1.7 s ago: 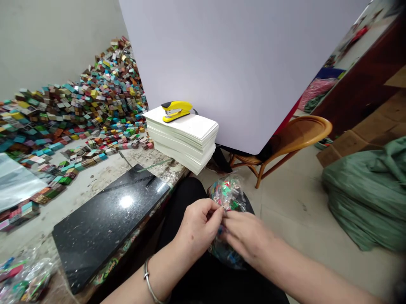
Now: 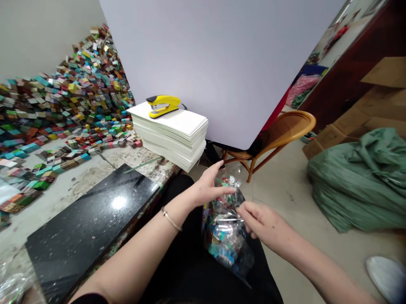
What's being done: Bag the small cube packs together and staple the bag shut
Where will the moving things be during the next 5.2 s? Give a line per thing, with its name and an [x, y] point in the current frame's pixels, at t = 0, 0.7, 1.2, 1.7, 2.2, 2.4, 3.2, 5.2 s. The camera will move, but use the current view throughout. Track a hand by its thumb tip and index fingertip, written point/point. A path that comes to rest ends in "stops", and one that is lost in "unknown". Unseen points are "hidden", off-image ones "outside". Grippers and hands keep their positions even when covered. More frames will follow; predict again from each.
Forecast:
clear plastic bag of colorful cube packs: [226, 226] [259, 206] [260, 244] [258, 241] [257, 240] [253, 234] [254, 241] [100, 207]
left hand: [234, 192]/[226, 163] [231, 158]/[215, 161] [238, 217]/[235, 168] [249, 208]/[246, 207] [243, 203]/[239, 204] [241, 202]/[237, 203] [247, 205]/[245, 205] [111, 141]/[107, 137]
right hand: [237, 208]/[247, 224] [270, 187]/[286, 201] [263, 217]/[287, 227] unknown

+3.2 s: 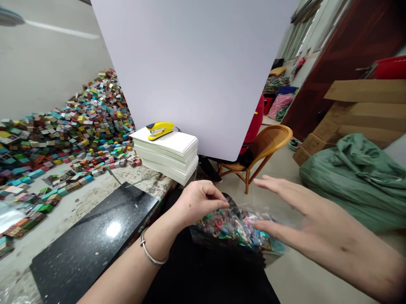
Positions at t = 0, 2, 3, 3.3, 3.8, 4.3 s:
clear plastic bag of colorful cube packs: [236, 232] [108, 217] [77, 230] [64, 216] [69, 197] [63, 208]
left hand: [229, 204]/[228, 205] [120, 161]/[116, 158] [96, 237]/[120, 222] [71, 231]/[88, 227] [83, 211]/[86, 215] [62, 233]/[58, 249]
right hand: [257, 219]/[255, 185] [120, 185]/[127, 190] [113, 214]/[116, 217] [88, 214]/[86, 217] [92, 203]/[91, 206] [77, 225]/[77, 229]

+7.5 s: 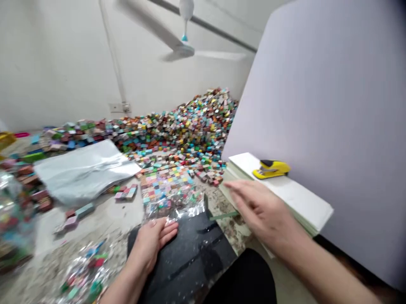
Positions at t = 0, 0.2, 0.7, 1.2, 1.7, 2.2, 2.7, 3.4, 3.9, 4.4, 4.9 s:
yellow and black stapler: [271, 170] [271, 170] [276, 171] [236, 251] [196, 238] [188, 234] [189, 234] [190, 236] [192, 236] [195, 246] [195, 246]
right hand: [236, 194]/[226, 185] [293, 166]/[283, 155] [278, 174]/[282, 173] [226, 253]/[234, 249] [190, 233]/[196, 234] [182, 232]/[188, 227] unknown

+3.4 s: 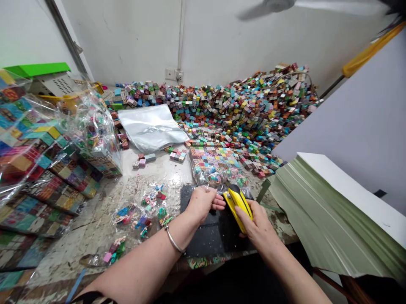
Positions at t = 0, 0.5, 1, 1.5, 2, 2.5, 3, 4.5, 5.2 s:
clear plastic bag of colorful cube packs: [217, 167] [217, 168] [219, 169] [221, 169] [222, 174] [219, 173] [216, 172] [219, 175] [222, 173]
yellow and black stapler: [239, 209] [241, 210] [244, 219] [244, 219] [244, 219] [239, 220] [240, 216] [240, 221] [240, 221]
right hand: [238, 206]/[238, 204] [238, 210]/[238, 208] [248, 201]/[238, 188] [240, 194]/[238, 198] [249, 207]/[247, 210] [236, 220]/[239, 222] [237, 215]/[243, 219] [247, 212]/[244, 205] [241, 199]/[237, 201]

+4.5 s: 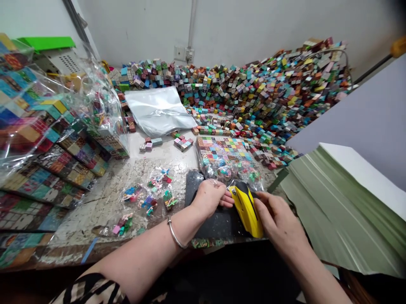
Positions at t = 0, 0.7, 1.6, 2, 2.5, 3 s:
yellow and black stapler: [246, 209] [246, 209] [246, 209] [246, 209] [256, 213] [254, 207]
left hand: [230, 186]/[230, 189] [228, 185]/[232, 192] [234, 187]/[235, 185] [233, 184]/[232, 186] [234, 181]/[232, 184] [237, 181]/[234, 186]
right hand: [255, 201]/[252, 194] [248, 188]/[244, 190] [246, 186]/[242, 188] [251, 187]/[247, 188] [256, 208]/[260, 217] [254, 204]/[259, 210]

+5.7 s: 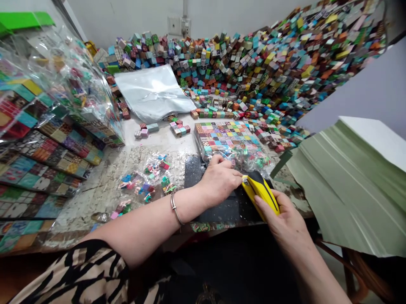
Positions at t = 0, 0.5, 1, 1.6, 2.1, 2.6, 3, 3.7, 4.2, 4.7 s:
clear plastic bag of colorful cube packs: [232, 146] [233, 146] [232, 145] [236, 142] [241, 142] [240, 141] [254, 144] [269, 146] [254, 144] [261, 138]
yellow and black stapler: hidden [257, 186] [252, 183] [246, 184] [244, 181] [248, 182] [249, 182] [248, 191] [248, 183] [238, 183]
left hand: [242, 179]/[239, 184] [242, 179]/[239, 182] [240, 182]/[240, 182] [242, 181]/[242, 183] [277, 148]/[277, 143] [274, 158]/[275, 154] [280, 161]/[280, 164] [285, 163]/[284, 165] [278, 162]/[281, 163] [286, 171]/[294, 175]

